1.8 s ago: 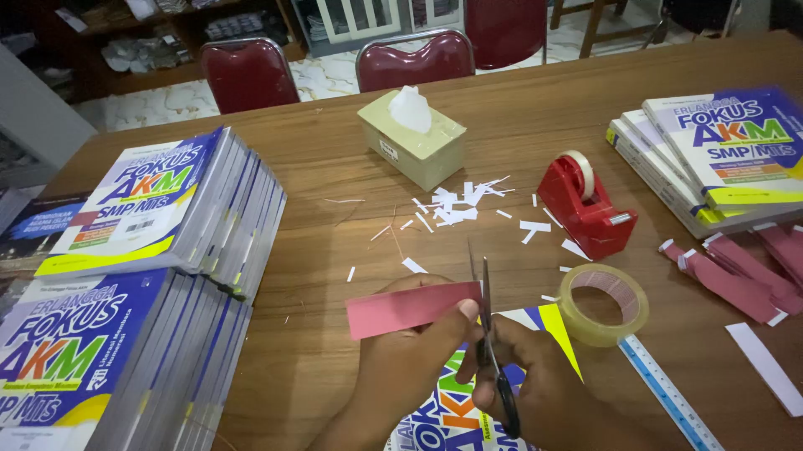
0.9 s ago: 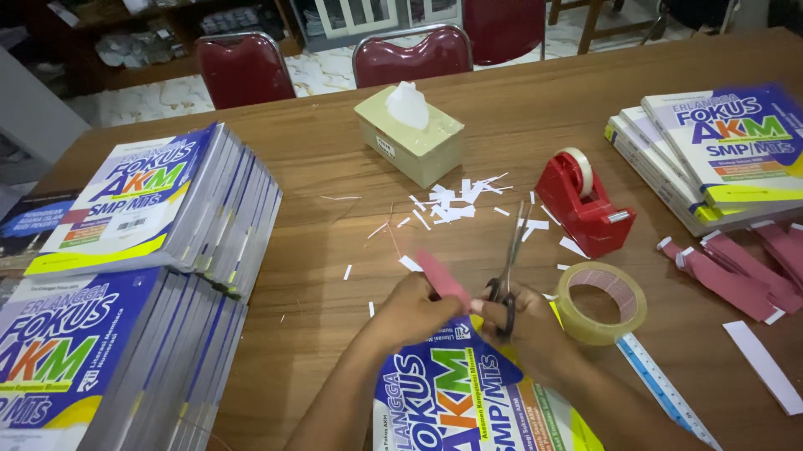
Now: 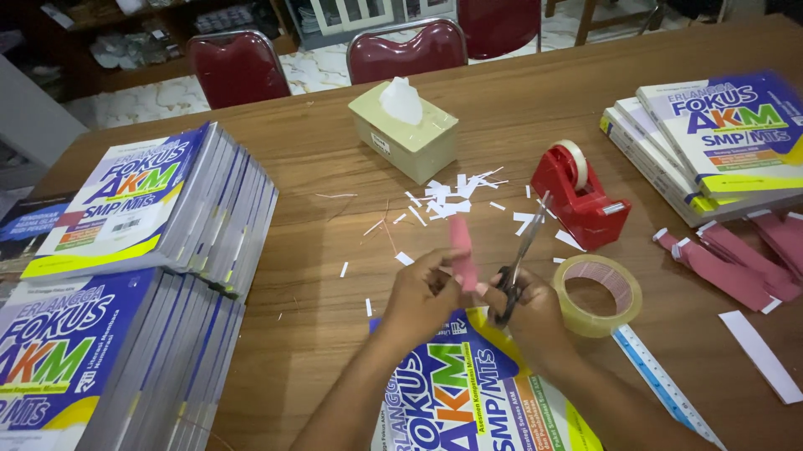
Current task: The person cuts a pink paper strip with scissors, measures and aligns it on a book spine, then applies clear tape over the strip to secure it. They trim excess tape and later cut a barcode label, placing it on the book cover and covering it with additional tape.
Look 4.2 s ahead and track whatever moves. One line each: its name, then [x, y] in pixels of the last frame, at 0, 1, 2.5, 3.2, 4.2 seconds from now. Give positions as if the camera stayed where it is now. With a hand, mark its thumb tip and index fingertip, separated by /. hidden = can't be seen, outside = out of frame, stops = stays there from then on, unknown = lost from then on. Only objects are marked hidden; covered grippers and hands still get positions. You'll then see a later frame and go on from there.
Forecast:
pink paper strip: [462, 252] [432, 227] [438, 231] [438, 228] [448, 236]
black-handled scissors: [518, 263] [465, 304] [467, 304] stops
left hand: [458, 285]/[467, 254] [443, 266]/[438, 230] [444, 268]/[440, 230] [446, 269]/[438, 227] [454, 280]/[451, 234]
right hand: [485, 289]/[492, 287] [454, 328]/[455, 332] [455, 325]/[458, 336] [454, 324]/[466, 339] [461, 321]/[467, 335]

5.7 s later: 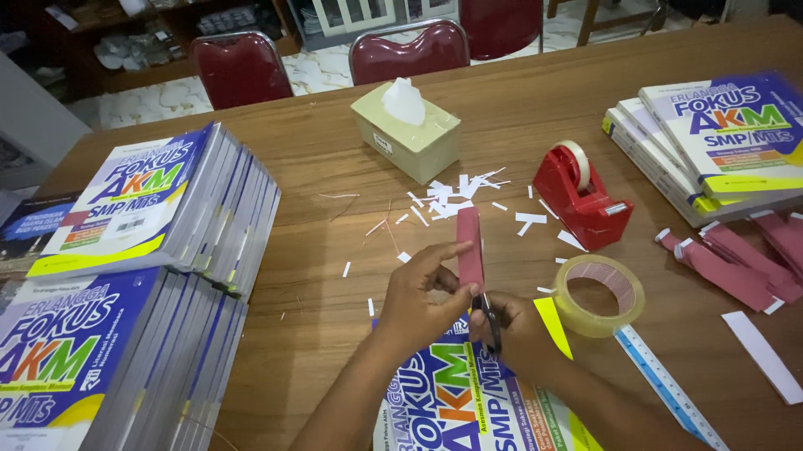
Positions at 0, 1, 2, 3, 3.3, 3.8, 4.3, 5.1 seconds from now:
pink paper strip: [469, 249] [473, 252] [438, 240] outside outside outside outside outside
black-handled scissors: [486, 296] [489, 295] [484, 257] [465, 274] stops
blue and white ruler: [668, 387] [668, 387] [668, 387] [668, 385] [668, 384] [672, 438] outside outside
left hand: [471, 291]/[469, 245] [477, 296]/[474, 250] [443, 271]/[439, 232] outside outside outside outside outside
right hand: [473, 311]/[473, 328] [474, 309]/[475, 324] [478, 302]/[492, 289] [578, 375]/[593, 372] [691, 439]/[701, 435] outside outside outside

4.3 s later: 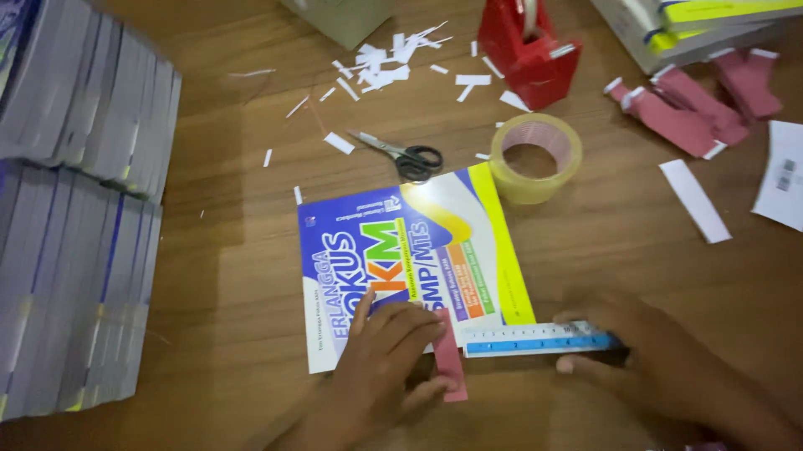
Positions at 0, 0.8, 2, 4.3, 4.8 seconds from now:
blue and white ruler: [543, 338] [516, 327] [521, 331] [591, 266] [591, 266]
right hand: [576, 374]/[564, 325] [548, 351]/[540, 316] [548, 354]/[552, 329] [563, 52]/[557, 48] [559, 65]/[578, 34]

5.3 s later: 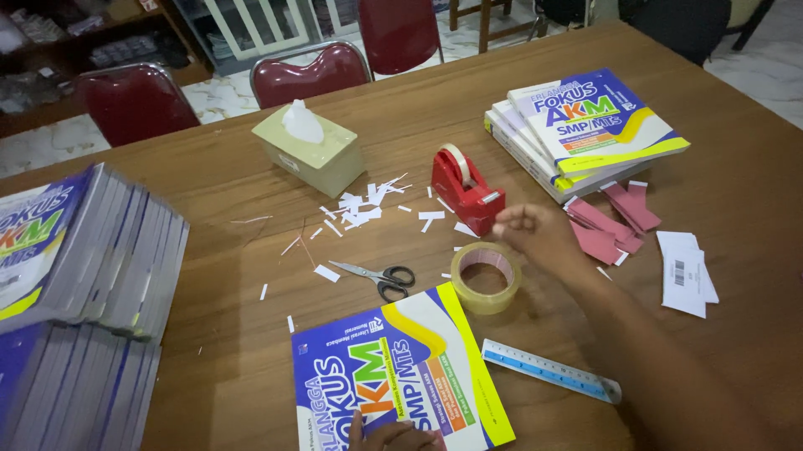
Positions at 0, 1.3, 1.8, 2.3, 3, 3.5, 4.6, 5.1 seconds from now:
pink paper strip: hidden outside outside outside [416, 382] stops
wide roll of clear tape: [486, 277] [486, 277] [486, 277] [486, 277] [505, 246] [466, 305] [498, 295] [488, 309]
Fokus AKM book: [397, 377] [397, 377] [397, 377] [397, 377] [397, 357] [367, 302] [373, 313] [373, 313]
left hand: [435, 448]/[443, 435] outside/[440, 440] outside/[439, 436] outside/[428, 429] outside/[400, 367] [379, 364]/[373, 302] [471, 284]/[486, 253] [452, 307]/[456, 298]
right hand: [500, 232]/[501, 225] outside/[432, 403] [463, 443]/[442, 387] [464, 422]/[454, 392] [514, 282]/[506, 266] [487, 357]/[487, 334] [514, 339]/[509, 322] [513, 358]/[503, 338]

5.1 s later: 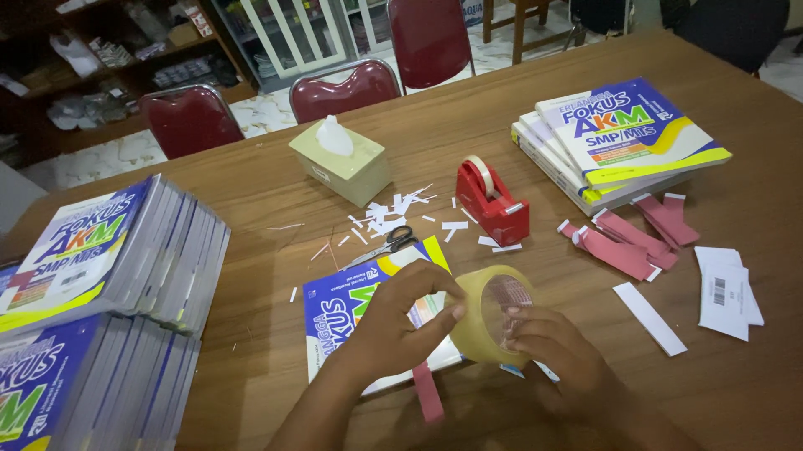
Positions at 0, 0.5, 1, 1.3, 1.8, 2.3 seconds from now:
wide roll of clear tape: [492, 316] [472, 336] outside outside outside outside
left hand: [454, 312]/[458, 303] [433, 328]/[435, 326] [416, 438]/[418, 423] outside [392, 450]/[407, 390] outside/[400, 440]
right hand: [520, 366]/[509, 345] [501, 394]/[499, 359] outside outside outside outside

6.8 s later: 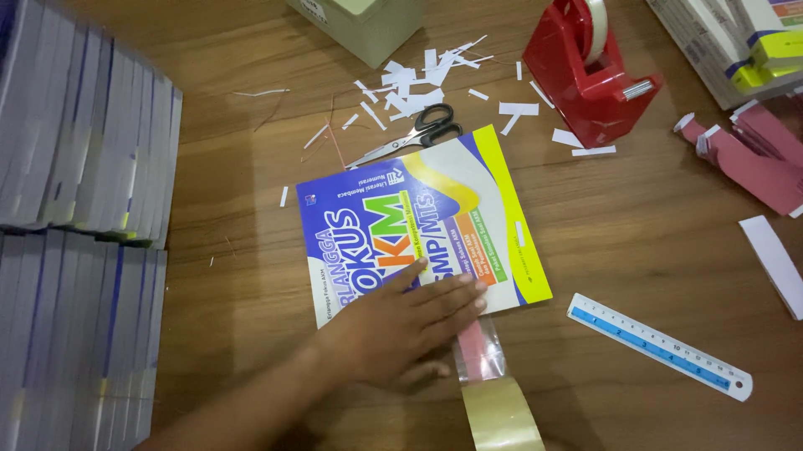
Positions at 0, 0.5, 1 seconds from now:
left hand: [447, 369]/[478, 303] [440, 410]/[487, 326] [421, 344]/[429, 308]

